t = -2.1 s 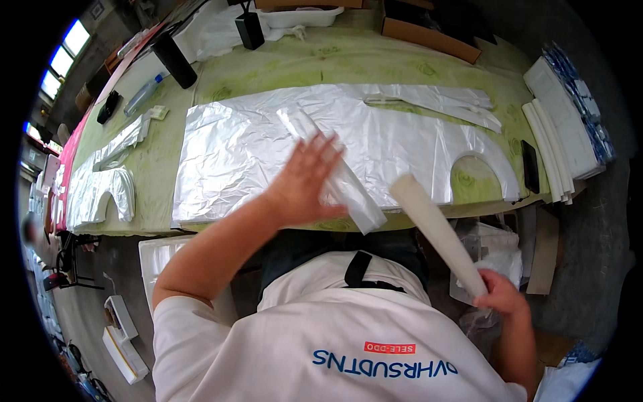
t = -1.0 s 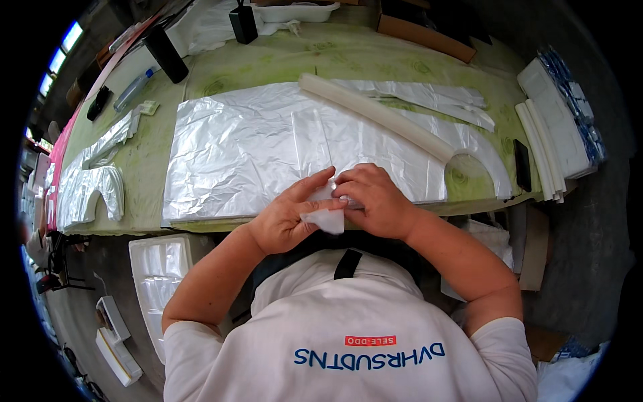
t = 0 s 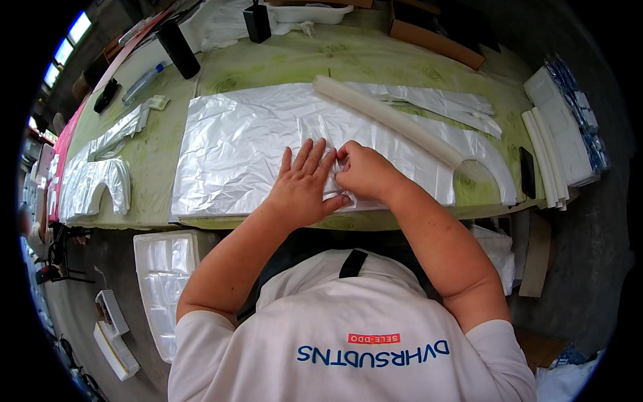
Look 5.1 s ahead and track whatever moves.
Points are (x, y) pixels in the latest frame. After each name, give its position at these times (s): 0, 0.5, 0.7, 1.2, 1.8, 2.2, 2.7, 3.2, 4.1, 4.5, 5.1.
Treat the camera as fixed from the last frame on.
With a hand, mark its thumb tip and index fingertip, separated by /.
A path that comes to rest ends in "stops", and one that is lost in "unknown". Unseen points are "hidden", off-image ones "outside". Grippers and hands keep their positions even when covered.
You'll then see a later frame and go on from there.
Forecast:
long cream plastic tube: (389, 120) (389, 120) (389, 120) (389, 120) (389, 120) (389, 120) (389, 120) (389, 120) (390, 125) (367, 175) (364, 170)
thin white plastic bag: (323, 161) (343, 204) (347, 200) (345, 183) (341, 190) (325, 249) (299, 262) (171, 295) stops
thin white plastic bag: (348, 134) (348, 134) (348, 134) (348, 134) (348, 134) (348, 134) (348, 134) (348, 134) (348, 134) (348, 134) (433, 148)
left hand: (345, 201)/(330, 151) (317, 220)/(345, 195) (317, 210)/(330, 187) (318, 193)/(313, 172) (336, 245)/(324, 217) (325, 228)/(332, 217) (314, 248)/(313, 241) (176, 295)/(176, 289) (247, 228)/(246, 217) (384, 198)/(393, 171) (417, 193)/(415, 177)
right hand: (341, 177)/(343, 159) (370, 215)/(354, 197) (366, 211)/(356, 199) (351, 188)/(360, 188) (351, 192)/(345, 164) (340, 232)/(335, 203) (338, 226)/(337, 216) (328, 236)/(324, 228) (438, 184)/(435, 155) (369, 248)/(382, 208) (387, 242)/(389, 221)

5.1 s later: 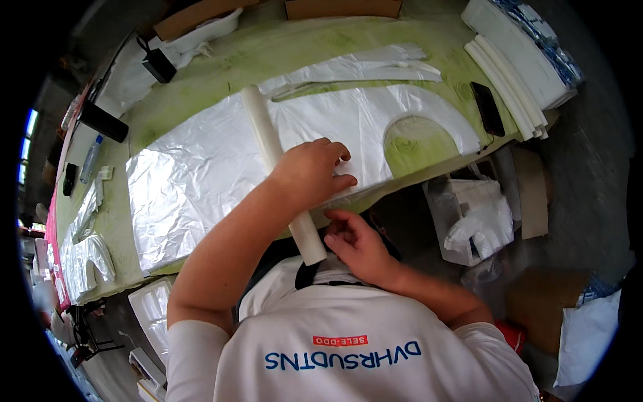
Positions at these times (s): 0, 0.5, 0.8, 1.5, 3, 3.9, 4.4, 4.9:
long cream plastic tube: (282, 174) (282, 174) (282, 174) (282, 174) (282, 174) (235, 190) stops
thin white plastic bag: (306, 136) (329, 145) (331, 128) (292, 145) (271, 156) (242, 161) (241, 157) (244, 161)
left hand: (346, 178)/(341, 160) (330, 154)/(327, 152) (343, 136)/(333, 123) (192, 120)/(196, 120) (257, 171)/(251, 151) (249, 197)/(247, 177) (242, 200)/(243, 182) (240, 202)/(244, 185)
right hand: (327, 241)/(326, 216) (367, 176)/(365, 160) (378, 115)/(373, 86) (401, 102)/(426, 78) (334, 203)/(329, 195) (271, 180)/(262, 155) (306, 78)/(329, 66) (368, 92)/(373, 68)

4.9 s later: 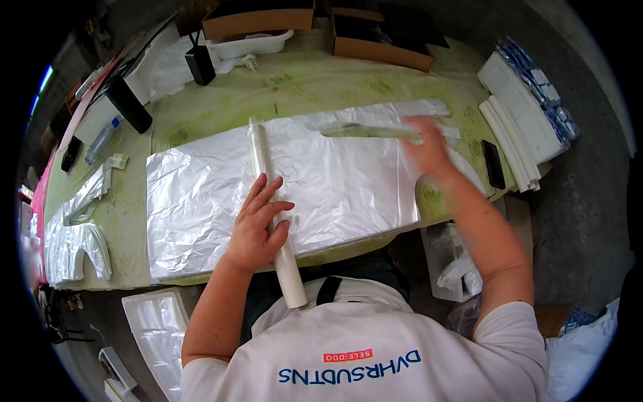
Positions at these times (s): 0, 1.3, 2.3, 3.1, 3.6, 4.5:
long cream plastic tube: (273, 213) (228, 226) (151, 232) (264, 259) (274, 246) (345, 238)
thin white plastic bag: (267, 184) (223, 203) (150, 211) (254, 228) (263, 218) (323, 218)
left hand: (280, 225)/(287, 209) (242, 258)/(245, 230) (171, 235)/(139, 217) (274, 270)/(241, 236) (303, 294)/(264, 247) (280, 177)/(270, 172)
right hand: (400, 140)/(406, 119) (308, 291)/(296, 290) (322, 286)/(313, 285) (311, 271)/(302, 261) (278, 267)/(278, 261) (370, 277)/(362, 254)

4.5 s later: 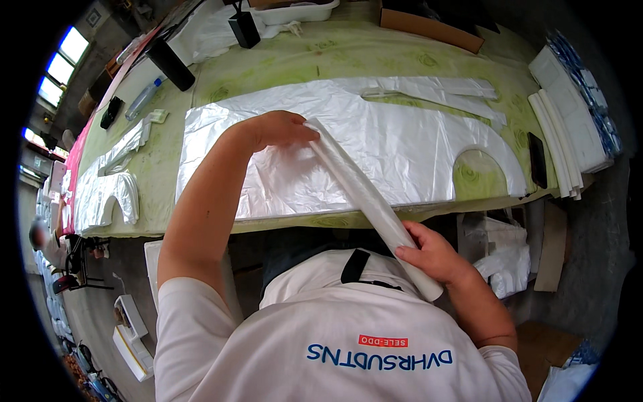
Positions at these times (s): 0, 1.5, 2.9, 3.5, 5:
long cream plastic tube: (374, 206) (362, 169) (392, 118) stops
thin white plastic bag: (355, 183) (340, 186) (332, 156) (333, 175) (334, 186)
left hand: (316, 136)/(307, 133) (328, 231)/(356, 197) (321, 185)/(303, 139) (345, 216)/(338, 165) (340, 210)/(331, 167)
right hand: (393, 251)/(390, 227) (430, 195)/(428, 164) (346, 162)/(349, 158) (356, 190)/(357, 165) (349, 187)/(350, 168)

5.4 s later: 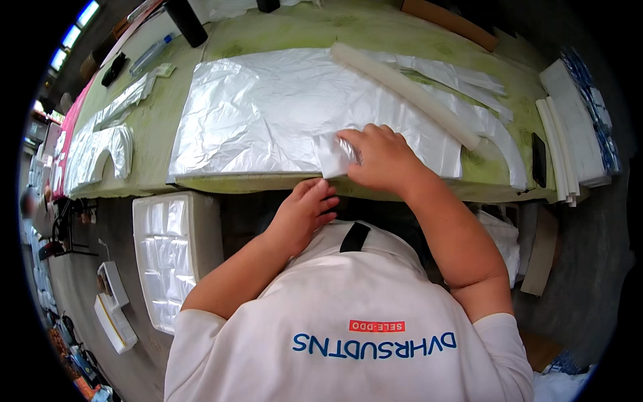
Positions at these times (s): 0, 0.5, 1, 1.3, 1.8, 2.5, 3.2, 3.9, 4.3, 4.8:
long cream plastic tube: (408, 92) (408, 92) (408, 92) (408, 92) (408, 92) (383, 124) (357, 136) stops
thin white plastic bag: (337, 155) (336, 196) (202, 196) (138, 222) stops
thin white plastic bag: (332, 111) (332, 111) (332, 111) (332, 111) (332, 111) (332, 111) (411, 114) (432, 123) (412, 120) (330, 114)
left hand: (320, 183)/(327, 182) (317, 189)/(317, 179) (195, 203)/(196, 192) (133, 219)/(134, 212) (155, 217)/(152, 210) (331, 153)/(339, 125) (431, 159)/(431, 142) (429, 129)/(419, 125) (441, 82)/(431, 78) (250, 96)/(246, 77)
right hand: (356, 167)/(345, 141) (347, 185)/(351, 166) (342, 194)/(340, 182) (333, 199)/(330, 191) (359, 190)/(355, 182) (396, 189)/(408, 151) (399, 200)/(402, 182) (451, 128)/(459, 105) (451, 125)/(453, 100) (459, 121)/(465, 106)

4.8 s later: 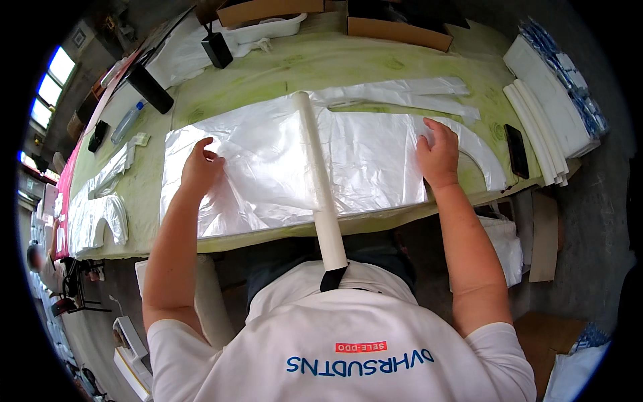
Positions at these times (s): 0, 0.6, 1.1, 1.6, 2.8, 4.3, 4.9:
long cream plastic tube: (320, 181) (320, 181) (286, 189) (272, 185) (277, 187) (170, 203) (236, 217)
thin white plastic bag: (296, 161) (297, 160) (283, 162) (269, 155) (275, 159) (171, 181) (232, 180)
left hand: (219, 159)/(212, 140) (300, 188)/(297, 156) (299, 178)/(297, 157) (275, 196)/(276, 158) (280, 187)/(264, 146) (184, 215)/(158, 195) (227, 223)/(221, 197)
right hand: (422, 138)/(425, 121) (343, 205)/(337, 185) (328, 187)/(323, 170) (337, 100)/(347, 89) (301, 142)/(305, 111) (318, 259)/(307, 255) (315, 251)/(304, 240)

